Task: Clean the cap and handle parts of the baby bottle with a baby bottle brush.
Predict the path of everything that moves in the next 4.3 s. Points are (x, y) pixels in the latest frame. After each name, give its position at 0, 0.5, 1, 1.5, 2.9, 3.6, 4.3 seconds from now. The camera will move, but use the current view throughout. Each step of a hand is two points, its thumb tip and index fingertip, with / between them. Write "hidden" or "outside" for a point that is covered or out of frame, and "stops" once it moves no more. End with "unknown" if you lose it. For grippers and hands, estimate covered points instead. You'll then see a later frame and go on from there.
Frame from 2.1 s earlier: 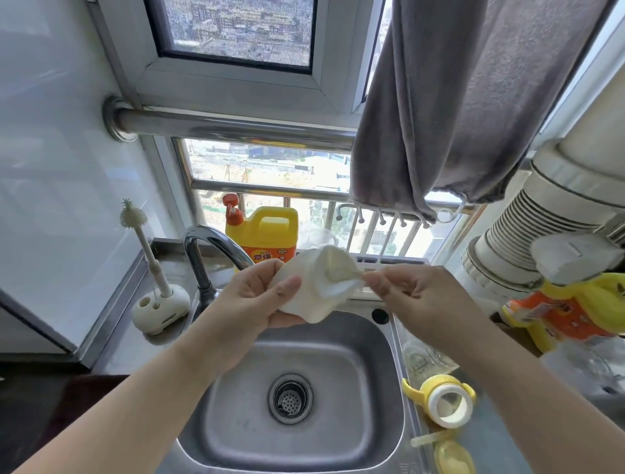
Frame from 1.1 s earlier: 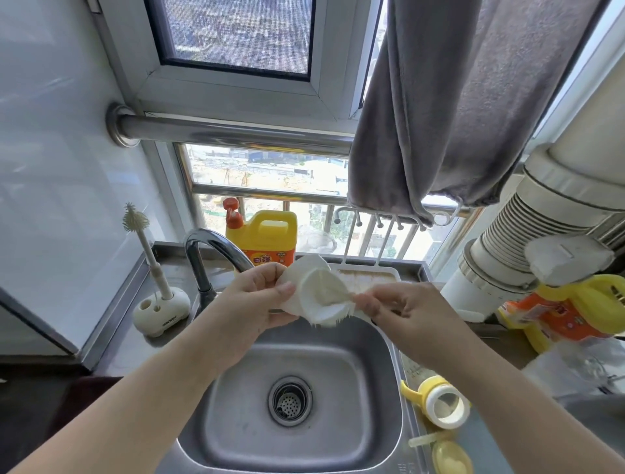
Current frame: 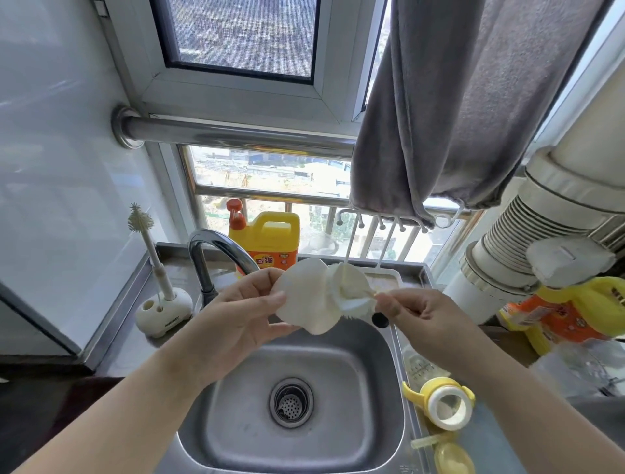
translucent white bottle cap: (306, 295) (311, 294) (319, 295) (318, 290) (324, 298) (301, 285) (311, 291)
white long-handled bottle brush: (355, 290) (351, 299) (357, 268) (353, 254) (357, 257) (344, 276) (354, 282)
left hand: (301, 307)/(305, 292) (317, 293)/(314, 298) (304, 281)/(316, 286) (305, 281)/(310, 291) (313, 290)/(315, 298) (293, 284)/(300, 281) (307, 273)/(321, 284)
right hand: (379, 292)/(367, 317) (376, 293)/(367, 315) (381, 270)/(370, 288) (376, 257)/(365, 273) (383, 262)/(367, 279) (371, 282)/(352, 290) (386, 278)/(366, 291)

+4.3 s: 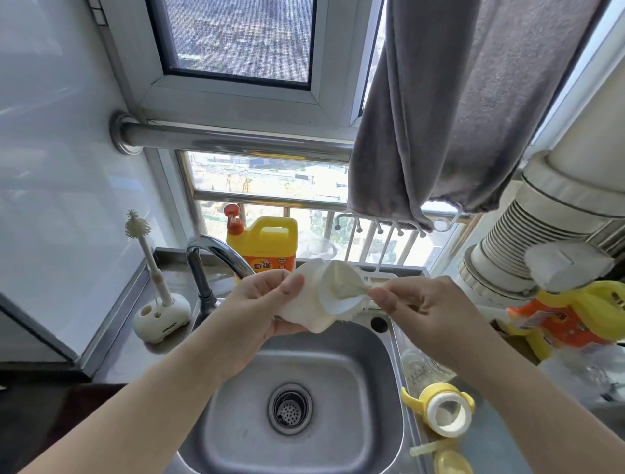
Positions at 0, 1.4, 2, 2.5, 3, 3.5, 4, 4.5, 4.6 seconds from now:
translucent white bottle cap: (307, 298) (317, 292) (321, 304) (310, 297) (303, 290) (309, 297) (299, 300) (308, 297) (318, 307)
white long-handled bottle brush: (349, 289) (365, 283) (343, 279) (357, 285) (345, 307) (356, 279) (353, 305) (371, 294) (373, 287)
left hand: (302, 280)/(317, 291) (309, 299)/(313, 295) (315, 312)/(320, 303) (304, 282)/(310, 288) (317, 301)/(307, 298) (304, 297)/(315, 298) (288, 286)/(305, 285) (307, 300)/(306, 297) (313, 322)/(310, 326)
right hand: (381, 285)/(362, 298) (390, 291)/(375, 297) (370, 277)/(363, 292) (384, 288)/(365, 294) (368, 307)/(359, 323) (378, 282)/(366, 293) (378, 303)/(364, 310) (395, 293)/(388, 313) (395, 296)/(381, 312)

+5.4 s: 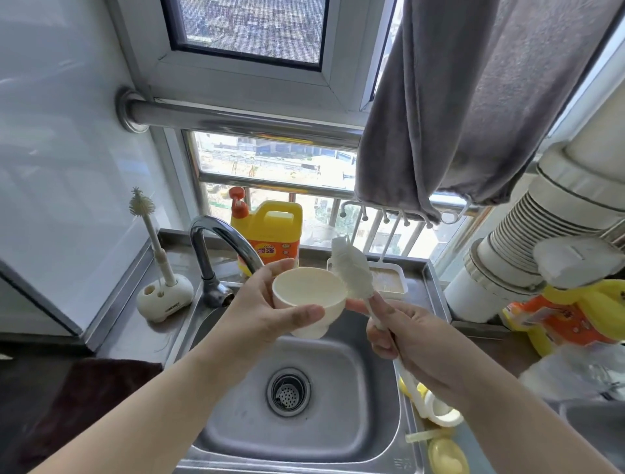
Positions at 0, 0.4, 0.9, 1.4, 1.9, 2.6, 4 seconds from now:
translucent white bottle cap: (310, 298) (304, 311) (290, 292) (299, 293) (311, 295) (318, 303) (303, 275)
white long-handled bottle brush: (361, 286) (334, 298) (325, 318) (324, 329) (321, 314) (337, 319) (336, 273)
left hand: (322, 329)/(303, 261) (322, 350)/(330, 290) (314, 341)/(316, 264) (319, 344)/(321, 268) (291, 278)/(316, 261) (327, 305)/(328, 274) (318, 298)/(320, 249)
right hand: (365, 292)/(346, 322) (359, 286)/(376, 303) (337, 308)/(350, 333) (333, 322)/(341, 353) (332, 309)/(333, 340) (350, 309)/(355, 322) (350, 275)/(362, 296)

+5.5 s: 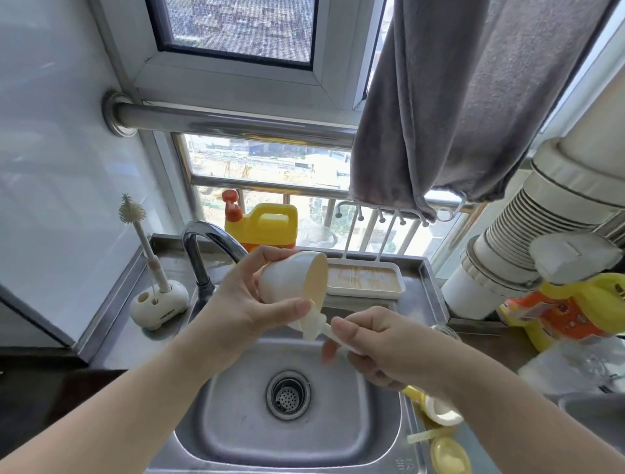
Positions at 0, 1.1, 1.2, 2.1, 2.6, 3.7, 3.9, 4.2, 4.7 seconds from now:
translucent white bottle cap: (295, 281) (311, 297) (310, 303) (299, 283) (304, 290) (309, 281) (302, 282) (309, 286) (313, 295)
white long-handled bottle brush: (317, 325) (321, 319) (316, 327) (333, 279) (323, 317) (333, 283) (326, 312) (327, 291) (341, 276)
left hand: (315, 322)/(306, 264) (326, 307)/(325, 269) (334, 292)/(326, 274) (317, 305)/(324, 257) (307, 291)/(323, 252) (320, 317)/(335, 248) (320, 328)/(330, 244) (324, 320)/(336, 255) (325, 325)/(336, 263)
right hand: (326, 317)/(324, 358) (330, 315)/(325, 353) (327, 322)/(325, 357) (355, 286)/(362, 306) (321, 301)/(312, 341) (348, 288)/(354, 307) (332, 307)/(328, 346) (336, 294)/(356, 318) (363, 286)/(375, 298)

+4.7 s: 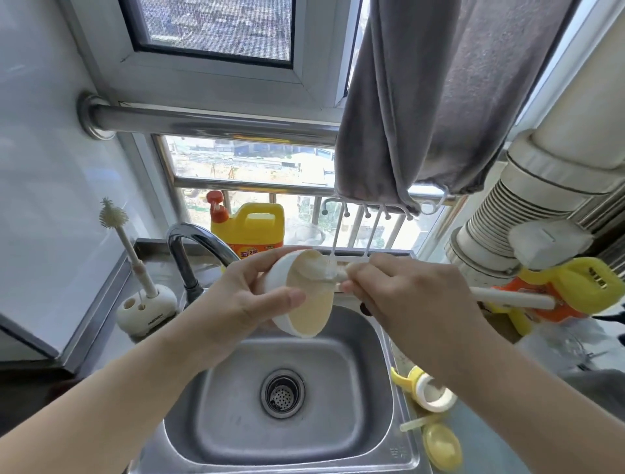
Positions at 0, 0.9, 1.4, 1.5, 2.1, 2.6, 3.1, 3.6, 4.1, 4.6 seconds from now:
translucent white bottle cap: (300, 290) (311, 289) (299, 284) (301, 282) (303, 279) (298, 283) (297, 288) (301, 310) (313, 294) (315, 297)
white long-handled bottle brush: (327, 271) (322, 304) (327, 279) (323, 291) (331, 283) (337, 266) (329, 323) (316, 327) (334, 337) (352, 301)
left hand: (312, 318)/(321, 258) (316, 301)/(320, 257) (308, 299)/(309, 265) (316, 304)/(313, 267) (321, 310)/(318, 259) (315, 307)/(313, 260) (323, 342)/(310, 252) (315, 307)/(312, 285) (328, 321)/(328, 269) (332, 320)/(329, 272)
right hand: (348, 280)/(362, 290) (327, 299)/(331, 339) (350, 292)/(368, 312) (336, 296)/(347, 316) (345, 285)/(366, 309) (358, 279)/(368, 292) (323, 306)/(323, 349) (327, 319)/(341, 342) (329, 321)/(335, 362) (378, 309)/(376, 313)

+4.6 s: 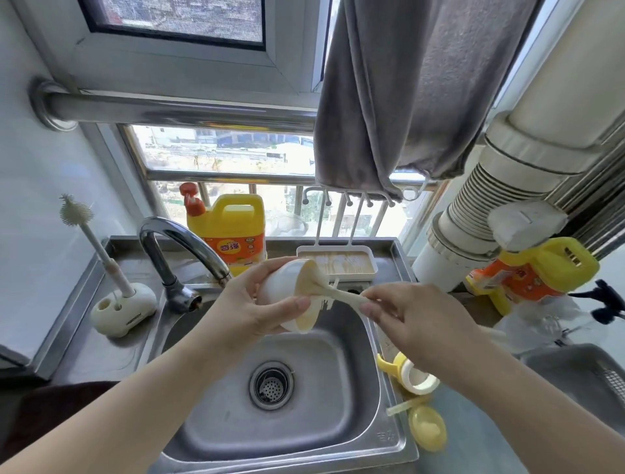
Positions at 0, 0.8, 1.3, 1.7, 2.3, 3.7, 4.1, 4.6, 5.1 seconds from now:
translucent white bottle cap: (291, 289) (328, 292) (360, 293) (382, 287) (397, 290) stops
white long-handled bottle brush: (331, 291) (354, 306) (390, 298) (433, 271) (433, 282) (417, 346) (295, 295) (275, 304) (295, 306)
yellow bottle handle ring with white collar: (414, 374) (414, 374) (414, 374) (414, 374) (414, 374) (363, 340) (266, 318) (240, 327) (265, 326)
left hand: (308, 312)/(306, 262) (341, 302)/(338, 267) (353, 293)/(358, 285) (374, 286)/(374, 283) (386, 291)/(378, 279) (352, 359)/(336, 356) (265, 346)/(265, 329) (241, 341)/(242, 337) (267, 336)/(265, 338)
right hand: (358, 298)/(357, 302) (368, 307)/(376, 325) (414, 310)/(412, 323) (455, 280)/(452, 287) (453, 291)/(448, 295) (447, 374)/(440, 386) (319, 309)/(319, 326) (295, 305)/(316, 324) (319, 312)/(336, 331)

